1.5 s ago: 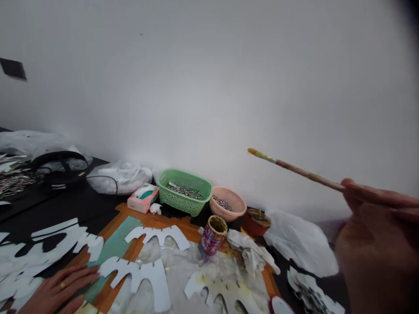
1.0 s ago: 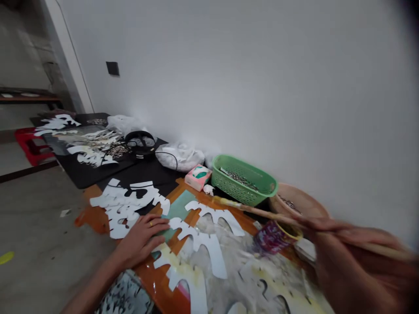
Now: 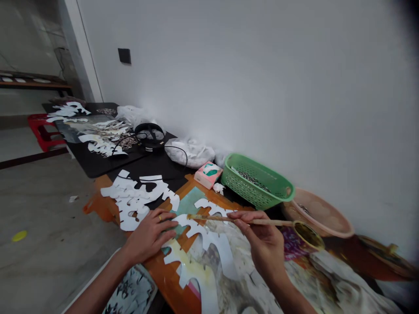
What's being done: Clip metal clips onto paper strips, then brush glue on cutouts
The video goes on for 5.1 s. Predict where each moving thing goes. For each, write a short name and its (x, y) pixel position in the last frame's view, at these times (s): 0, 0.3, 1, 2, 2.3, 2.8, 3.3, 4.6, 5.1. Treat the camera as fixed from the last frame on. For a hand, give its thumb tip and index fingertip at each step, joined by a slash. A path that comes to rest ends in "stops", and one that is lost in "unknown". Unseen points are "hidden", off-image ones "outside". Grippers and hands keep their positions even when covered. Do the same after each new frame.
long wooden glue brush: (237, 220) (234, 221) (233, 219) (255, 230) (254, 231) (238, 227) (245, 231) (246, 234) (256, 239)
right hand: (238, 219)/(243, 220) (235, 220)/(240, 222) (233, 218)/(238, 219) (254, 229)/(259, 231) (256, 230)/(263, 232) (236, 226)/(241, 230) (243, 229)/(247, 233) (244, 232)/(248, 236) (254, 238)/(259, 242)

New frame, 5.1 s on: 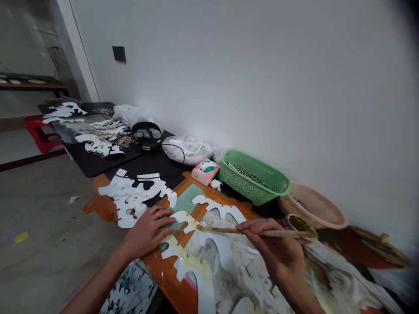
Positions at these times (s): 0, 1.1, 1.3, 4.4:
left hand: (171, 228)/(177, 222) (172, 228)/(177, 221) (171, 229)/(176, 222) (208, 266)/(205, 246)
right hand: (248, 230)/(252, 235) (240, 228)/(244, 230) (248, 238)/(253, 240) unknown

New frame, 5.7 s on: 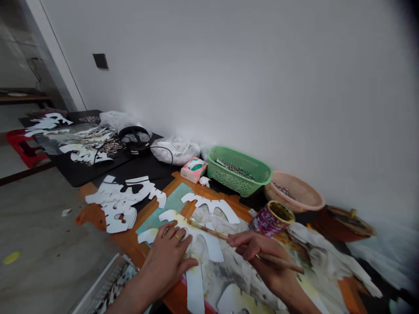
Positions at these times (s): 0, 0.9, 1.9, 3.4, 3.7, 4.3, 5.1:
long wooden glue brush: (236, 243) (245, 259) (261, 256) hidden outside (322, 199) outside
left hand: (198, 262)/(194, 241) (198, 261)/(194, 241) (197, 259)/(194, 241) (196, 259)/(194, 240) (192, 254)/(193, 238) stops
right hand: (241, 249)/(248, 268) (262, 278)/(262, 294) (269, 269)/(277, 287) unknown

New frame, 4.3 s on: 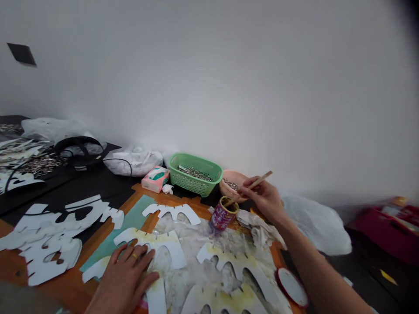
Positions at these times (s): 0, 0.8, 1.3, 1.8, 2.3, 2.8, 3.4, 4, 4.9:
long wooden glue brush: (248, 189) (293, 191) (275, 205) (254, 221) (195, 221) (200, 224) (197, 225) (202, 224) (210, 236)
right hand: (240, 187)/(245, 186) (292, 184)/(302, 184) unknown

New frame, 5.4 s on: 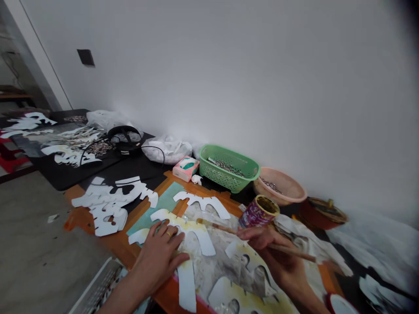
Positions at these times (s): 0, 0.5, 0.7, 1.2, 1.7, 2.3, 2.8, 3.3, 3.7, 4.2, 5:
long wooden glue brush: (249, 236) (255, 259) (254, 267) (242, 255) (248, 255) (227, 245) (230, 251) (220, 239) (228, 233) (292, 223) (301, 190)
left hand: (187, 255)/(186, 238) (187, 254)/(187, 237) (188, 255)/(187, 238) (187, 254)/(187, 238) (187, 255)/(187, 238) (188, 255)/(186, 238) (188, 256)/(187, 238) (189, 258)/(186, 238) (190, 261)/(185, 233) (182, 243)/(181, 230) (176, 195)/(181, 194)
right hand: (256, 243)/(258, 254) (270, 282)/(271, 292) (276, 303)/(266, 313) (257, 273)/(252, 286) (260, 274)/(257, 287) (236, 260)/(237, 274) (243, 271)/(243, 284) (229, 252)/(229, 263) (236, 245)/(235, 258) (303, 233)/(318, 240) (287, 185)/(291, 190)

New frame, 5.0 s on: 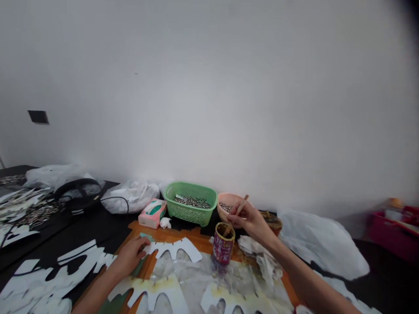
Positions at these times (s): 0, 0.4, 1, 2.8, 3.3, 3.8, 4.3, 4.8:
long wooden glue brush: (237, 214) (238, 215) (261, 207) (327, 182) (214, 221) (174, 228) (171, 231) (175, 233)
right hand: (227, 213)/(233, 215) (231, 210)/(238, 212) (261, 198)/(266, 199) (334, 179)/(363, 187) (215, 218)/(222, 219) (174, 225)/(180, 225) (168, 229)/(175, 231) (172, 231)/(178, 232)

